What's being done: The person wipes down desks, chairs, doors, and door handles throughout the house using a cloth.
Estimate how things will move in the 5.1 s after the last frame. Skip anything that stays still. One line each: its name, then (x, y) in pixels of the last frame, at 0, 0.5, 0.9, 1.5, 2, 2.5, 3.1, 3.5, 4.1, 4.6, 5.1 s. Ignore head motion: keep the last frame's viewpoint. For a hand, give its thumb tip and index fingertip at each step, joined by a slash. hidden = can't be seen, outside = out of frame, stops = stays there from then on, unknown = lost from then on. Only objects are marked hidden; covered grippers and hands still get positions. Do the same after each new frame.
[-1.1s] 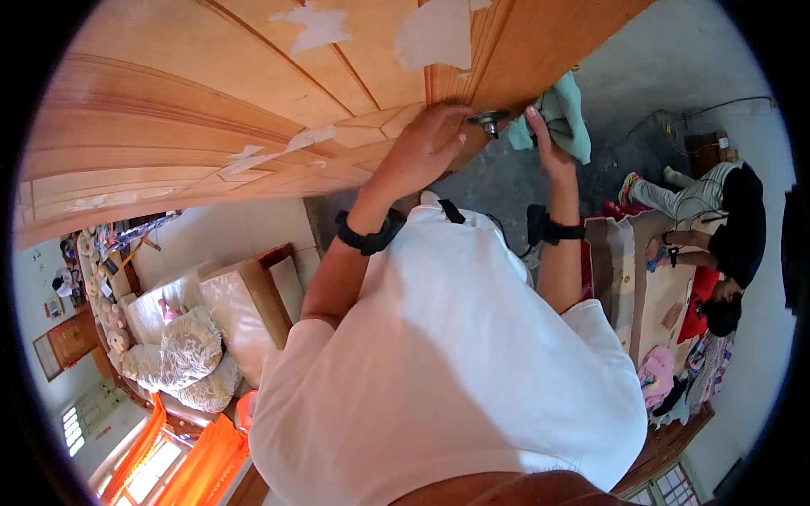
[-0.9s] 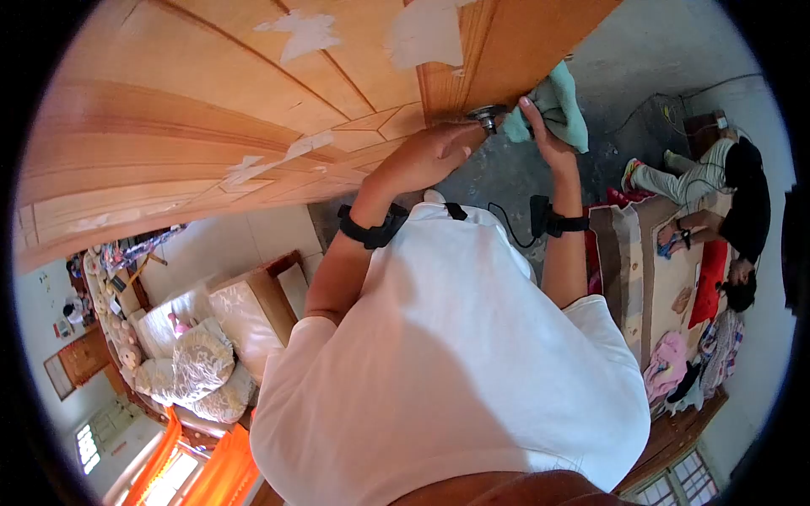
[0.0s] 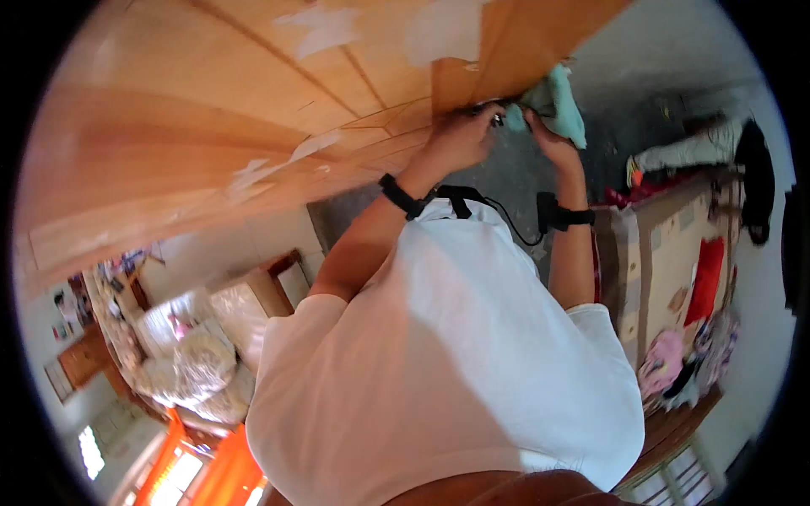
mint green cloth: (557, 106) (527, 59) (487, 57) (500, 72) (493, 90) (530, 356) (572, 412) (557, 435) (491, 411) (460, 423) (491, 424)
wooden panel door: (323, 120) (372, 73) (303, 120) stops
left hand: (491, 134)/(495, 115) (491, 122)/(494, 104) (670, 371)/(670, 390) (743, 407)/(748, 419) (699, 448)/(704, 463) (607, 456)/(595, 481) (567, 418)/(556, 411) (569, 426)/(556, 438) (510, 411)/(501, 408) outside outside
right hand: (521, 112)/(529, 93) (512, 76)/(507, 74) (488, 73)/(483, 73) (497, 86)/(479, 73) (487, 116)/(477, 102) (547, 352)/(532, 344) (574, 413)/(557, 427) (566, 427)/(552, 440) (493, 405)/(486, 404) (461, 414)/(451, 421) (487, 417)/(477, 427)

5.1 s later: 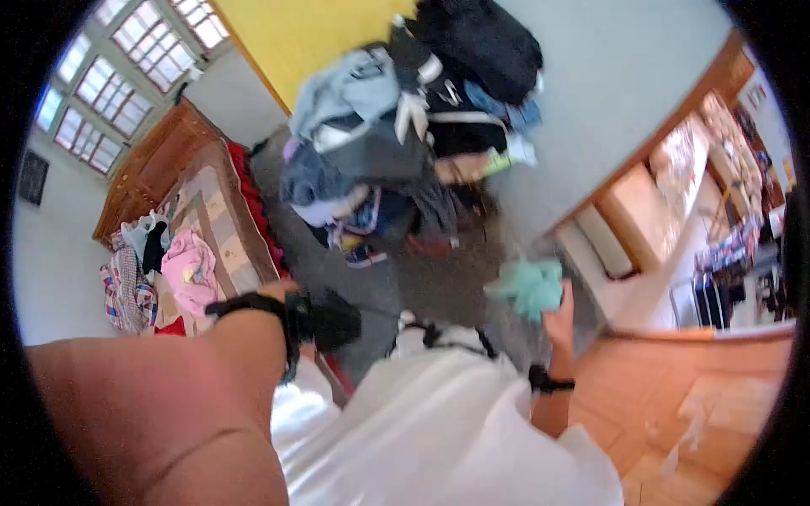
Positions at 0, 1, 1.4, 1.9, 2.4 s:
mint green cloth: (529, 286) (546, 313) (586, 328) (626, 273) (645, 253)
right hand: (543, 302)/(553, 286) (567, 332)/(570, 322) (598, 346)/(596, 340) (628, 292)/(630, 273) (651, 267)/(655, 257)

